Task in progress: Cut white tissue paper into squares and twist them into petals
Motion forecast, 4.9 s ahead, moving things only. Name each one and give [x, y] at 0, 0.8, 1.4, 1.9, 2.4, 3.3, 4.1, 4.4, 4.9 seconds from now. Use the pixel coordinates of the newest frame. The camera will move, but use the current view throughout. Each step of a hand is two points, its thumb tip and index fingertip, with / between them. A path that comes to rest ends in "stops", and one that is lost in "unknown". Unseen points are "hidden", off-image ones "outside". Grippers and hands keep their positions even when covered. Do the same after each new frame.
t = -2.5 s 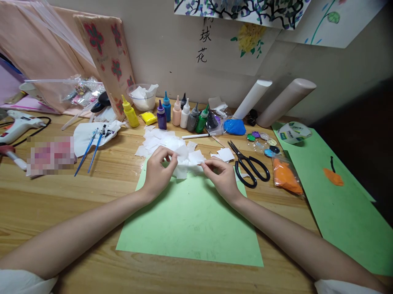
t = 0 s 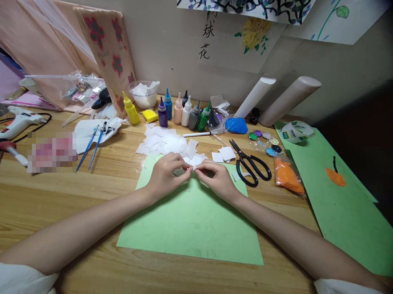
white tissue paper square: [193, 166] [196, 160] [196, 163] [193, 166] [194, 166] [194, 168] [202, 159] [202, 159] hidden
left hand: [192, 169]/[193, 170] [173, 149]/[173, 154] [193, 169]/[194, 167] [191, 169]/[189, 172] [192, 169]/[191, 173] [192, 171]/[191, 173] [193, 177]/[203, 169] [194, 178]/[202, 163] [191, 171]/[197, 165]
right hand: [196, 171]/[192, 173] [201, 169]/[202, 173] [197, 170]/[192, 171] [195, 172]/[191, 173] [195, 171]/[193, 174] [196, 172]/[196, 177] [214, 159]/[211, 152] [219, 156]/[218, 158] [216, 153]/[215, 155]

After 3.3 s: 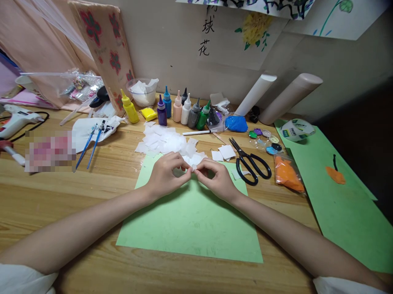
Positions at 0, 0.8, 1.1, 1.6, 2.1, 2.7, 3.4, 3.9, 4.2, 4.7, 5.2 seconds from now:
white tissue paper square: [193, 167] [202, 158] [202, 158] hidden hidden hidden hidden hidden hidden hidden hidden
layered white tissue square: [217, 155] [215, 152] [216, 152] [216, 150] [198, 158] [191, 168] [191, 167] [192, 168] [192, 168] [192, 170] [193, 162]
left hand: [191, 169]/[190, 172] [193, 176]/[203, 168] [194, 177]/[201, 161] [190, 169]/[196, 164] [191, 168]/[194, 163] [189, 164]/[186, 161] [188, 169]/[187, 170] [189, 169]/[187, 171] [190, 170]/[188, 171] [192, 173]/[190, 171] [179, 159]/[178, 164]
right hand: [196, 171]/[196, 176] [213, 157]/[211, 151] [219, 155]/[217, 156] [216, 152]/[215, 154] [204, 160]/[204, 161] [193, 168]/[190, 175] [192, 171]/[188, 175] [192, 173]/[188, 175] [193, 171]/[190, 174] [194, 171]/[189, 174] [197, 166]/[196, 172]

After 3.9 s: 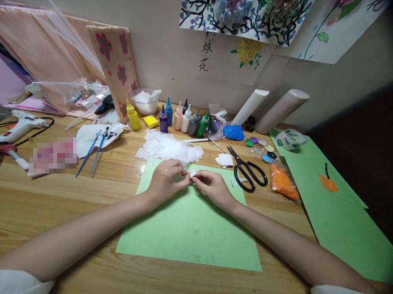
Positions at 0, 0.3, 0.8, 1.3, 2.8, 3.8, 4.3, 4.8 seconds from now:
left hand: [189, 175]/[187, 178] [190, 176]/[188, 177] [192, 179]/[190, 178] [180, 165]/[179, 171] [189, 175]/[187, 179] [189, 175]/[187, 179] [186, 171]/[184, 174] [191, 175]/[190, 172]
right hand: [192, 180]/[188, 181] [193, 178]/[190, 180] [194, 177]/[189, 180] [197, 173]/[196, 179] [193, 179]/[192, 181] [194, 179]/[193, 184] [196, 177]/[195, 181] [197, 173]/[195, 179]

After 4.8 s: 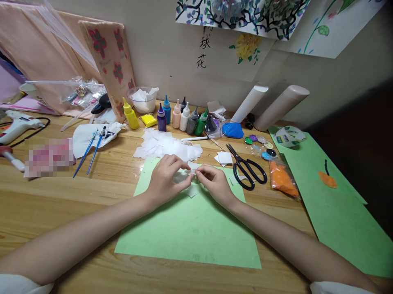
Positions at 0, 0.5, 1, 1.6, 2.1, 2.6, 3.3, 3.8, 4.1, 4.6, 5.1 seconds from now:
layered white tissue square: [193, 168] [190, 175] [190, 175] [190, 175] [190, 175] [190, 175] [195, 159] hidden hidden hidden hidden
white tissue paper piece: [192, 191] [192, 191] [192, 191] [192, 191] [192, 191] [192, 191] [192, 191] [191, 192] [188, 180] [185, 171] [187, 169]
left hand: [190, 174]/[189, 170] [188, 173]/[186, 176] [188, 174]/[185, 177] [188, 174]/[185, 177] [188, 173]/[186, 176] [191, 177]/[191, 175] [173, 156]/[175, 158] [193, 197]/[194, 190] [188, 173]/[188, 175] [185, 161]/[181, 163] [184, 162]/[184, 163]
right hand: [196, 172]/[194, 178] [192, 176]/[190, 178] [192, 177]/[191, 179] [193, 177]/[191, 179] [193, 176]/[190, 179] [194, 176]/[192, 180] [200, 164]/[199, 161] unknown

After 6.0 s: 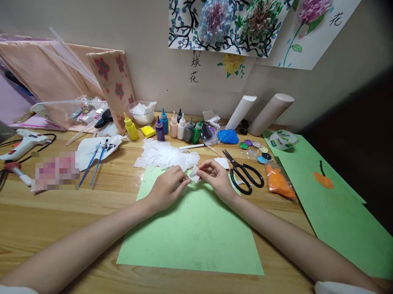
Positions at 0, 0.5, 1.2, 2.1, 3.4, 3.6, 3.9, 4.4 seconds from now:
white tissue paper piece: [195, 175] [191, 181] [190, 175] [187, 182] [190, 181] [189, 181] [189, 175] [189, 179]
left hand: [190, 182]/[189, 184] [188, 178]/[184, 179] [189, 180]/[189, 178] [185, 182]/[184, 185] [188, 185]/[191, 181] [187, 183]/[189, 183] [172, 165]/[172, 166] [188, 181]/[188, 179]
right hand: [198, 172]/[201, 169] [193, 177]/[195, 174] [192, 177]/[189, 186] [189, 185]/[187, 188] [191, 182]/[190, 187] [190, 183]/[190, 187] [193, 179]/[194, 183] [192, 180]/[189, 185]

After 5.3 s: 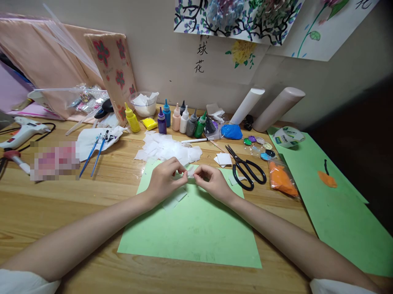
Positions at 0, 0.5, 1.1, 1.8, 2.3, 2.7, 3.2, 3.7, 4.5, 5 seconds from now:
white tissue paper piece: [191, 172] [191, 155] hidden hidden hidden hidden hidden hidden hidden hidden
thin white tissue sheet: [180, 195] [180, 195] [177, 206] [192, 157] [138, 82] [124, 83] [134, 100] hidden hidden hidden
left hand: [185, 173]/[183, 176] [175, 161]/[172, 146] [181, 174]/[179, 172] [168, 153]/[167, 152] [163, 155]/[168, 151] [164, 153]/[167, 138] [165, 152]/[162, 140] stops
right hand: [194, 176]/[195, 179] [199, 168]/[199, 154] [186, 195]/[185, 197] [198, 161]/[198, 166] [131, 80]/[136, 83] [132, 95]/[133, 94] [141, 90]/[140, 94] [125, 116]/[127, 112] [156, 125]/[155, 122] [159, 111]/[154, 115]

